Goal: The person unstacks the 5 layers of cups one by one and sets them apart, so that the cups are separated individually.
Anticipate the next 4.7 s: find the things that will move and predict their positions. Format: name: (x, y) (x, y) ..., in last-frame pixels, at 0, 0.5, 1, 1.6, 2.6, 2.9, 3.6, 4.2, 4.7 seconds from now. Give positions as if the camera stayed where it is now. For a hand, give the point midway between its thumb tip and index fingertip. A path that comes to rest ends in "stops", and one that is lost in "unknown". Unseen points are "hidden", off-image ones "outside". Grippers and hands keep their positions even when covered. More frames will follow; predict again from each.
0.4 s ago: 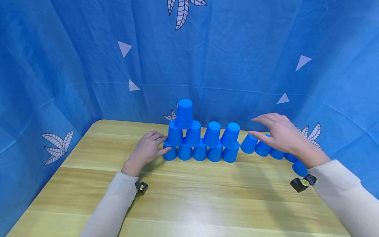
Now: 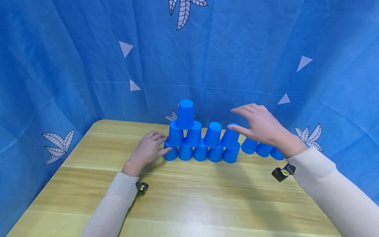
blue plastic cup: (185, 115) (185, 115) (185, 115) (186, 115) (212, 130) (221, 139) (244, 154) (267, 163) (287, 165)
right hand: (232, 120) (208, 109) (189, 105) (183, 104) (209, 121) (220, 130) (242, 146) (266, 155) (283, 155)

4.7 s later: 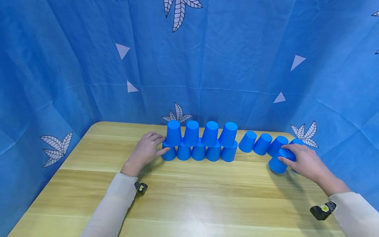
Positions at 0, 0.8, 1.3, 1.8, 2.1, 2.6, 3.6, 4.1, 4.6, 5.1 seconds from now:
blue plastic cup: (228, 134) (228, 134) (228, 134) (228, 134) (228, 134) (228, 134) (227, 132) (232, 131) (245, 134) (262, 147)
right hand: (280, 153) (286, 152) (287, 152) (281, 147) (270, 141) (247, 132) (228, 126) (234, 126) (250, 131) (263, 142)

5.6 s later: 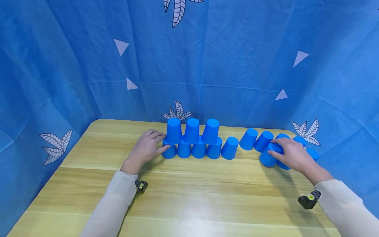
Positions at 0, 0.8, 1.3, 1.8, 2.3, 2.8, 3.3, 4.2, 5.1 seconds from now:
blue plastic cup: (210, 131) (210, 131) (210, 131) (210, 131) (210, 131) (211, 132) (211, 132) (236, 144) (254, 152)
right hand: (270, 146) (272, 147) (267, 143) (248, 135) (229, 129) (211, 125) (211, 124) (237, 137) (254, 144)

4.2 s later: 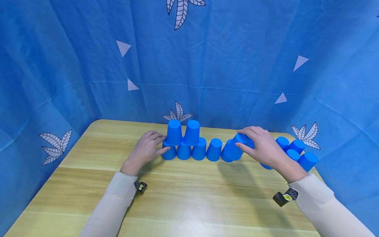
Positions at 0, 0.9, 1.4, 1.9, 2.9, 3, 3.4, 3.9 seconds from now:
blue plastic cup: (236, 147) (254, 155) stops
right hand: (237, 139) (254, 146) (255, 147) (255, 147) (226, 133) (221, 131) (202, 128) (189, 126)

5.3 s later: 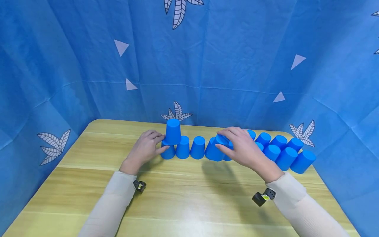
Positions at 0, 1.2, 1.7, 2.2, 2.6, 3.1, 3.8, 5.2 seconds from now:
blue plastic cup: (217, 148) (266, 170) (293, 175) (309, 179) (314, 178) stops
right hand: (218, 139) (267, 161) (295, 165) (312, 168) (316, 168) (308, 161) (263, 151) (188, 129)

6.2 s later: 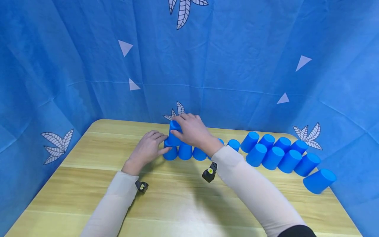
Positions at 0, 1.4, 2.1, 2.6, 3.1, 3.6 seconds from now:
blue plastic cup: (175, 134) (215, 153) (243, 165) (271, 173) (294, 176) (301, 177)
right hand: (173, 125) (213, 145) (243, 157) (271, 164) (295, 167) (302, 168)

